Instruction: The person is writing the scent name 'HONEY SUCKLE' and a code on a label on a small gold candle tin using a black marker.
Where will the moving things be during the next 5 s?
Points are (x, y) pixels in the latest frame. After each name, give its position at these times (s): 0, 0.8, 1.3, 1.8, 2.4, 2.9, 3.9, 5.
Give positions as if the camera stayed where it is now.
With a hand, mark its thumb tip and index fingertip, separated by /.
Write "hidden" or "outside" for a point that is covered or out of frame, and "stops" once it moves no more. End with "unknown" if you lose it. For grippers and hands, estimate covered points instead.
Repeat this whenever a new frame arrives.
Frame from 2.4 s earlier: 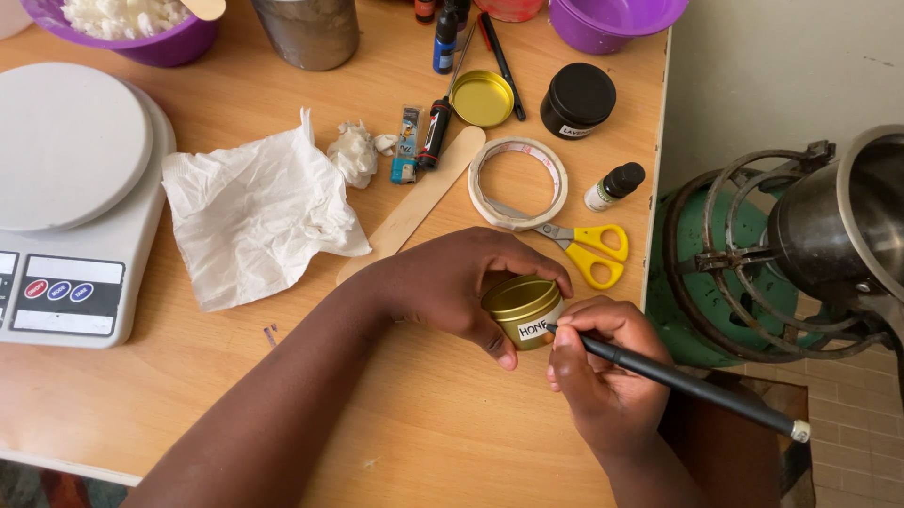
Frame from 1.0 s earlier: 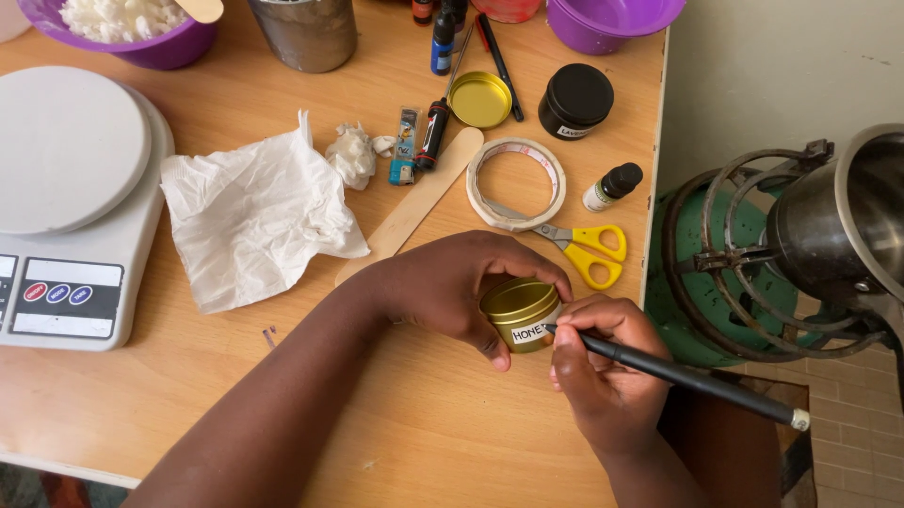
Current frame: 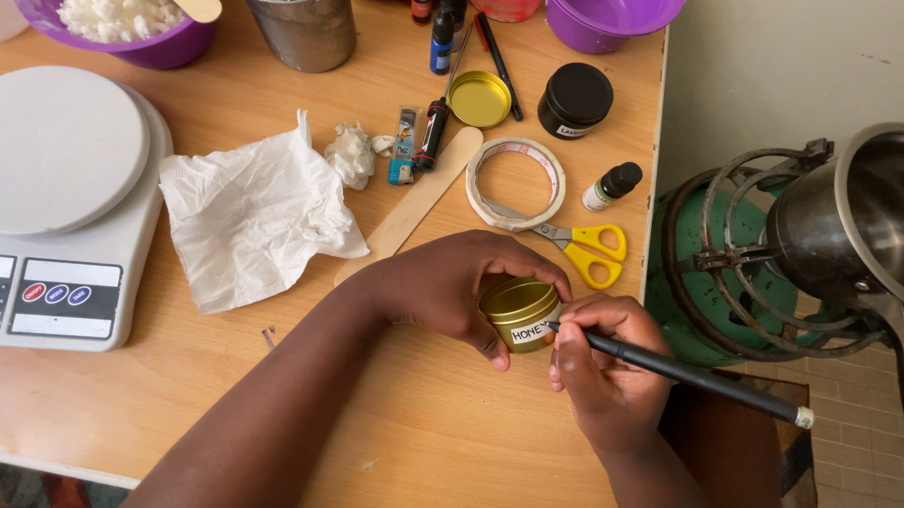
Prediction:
left hand: (504, 374)/(567, 302) (500, 374)/(566, 303) (502, 373)/(568, 300) (502, 374)/(567, 302) (506, 368)/(573, 302) (498, 366)/(573, 285) (493, 376)/(565, 318) (493, 352)/(573, 302)
right hand: (566, 328)/(570, 326) (563, 333)/(572, 340) (565, 330)/(571, 334) (568, 328)/(570, 329) (588, 330)/(584, 330) (587, 337)/(583, 336) (577, 342)/(574, 337) (560, 336)/(569, 332)

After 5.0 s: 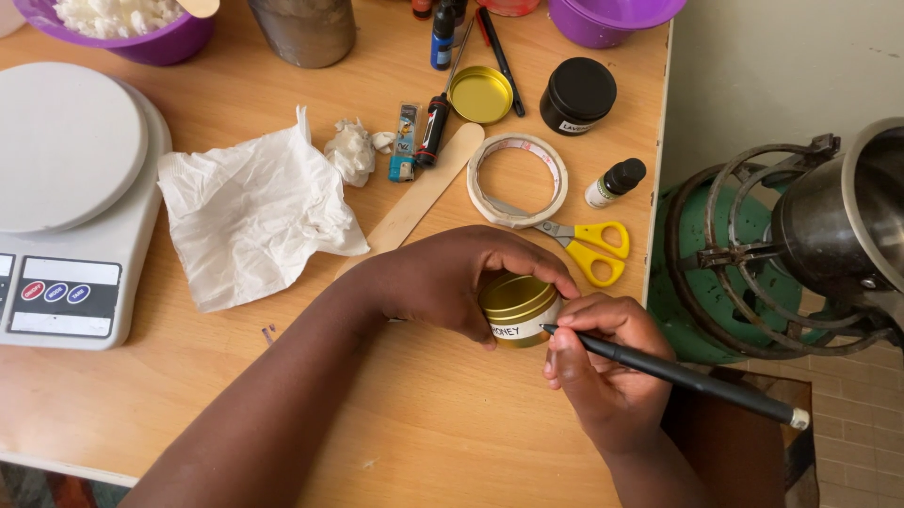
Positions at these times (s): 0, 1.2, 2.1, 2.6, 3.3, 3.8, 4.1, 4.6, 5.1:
black marker with pale end: (677, 374) (668, 386) (672, 387) (677, 389) (678, 393) (671, 390) (682, 382) (673, 378) (678, 385)

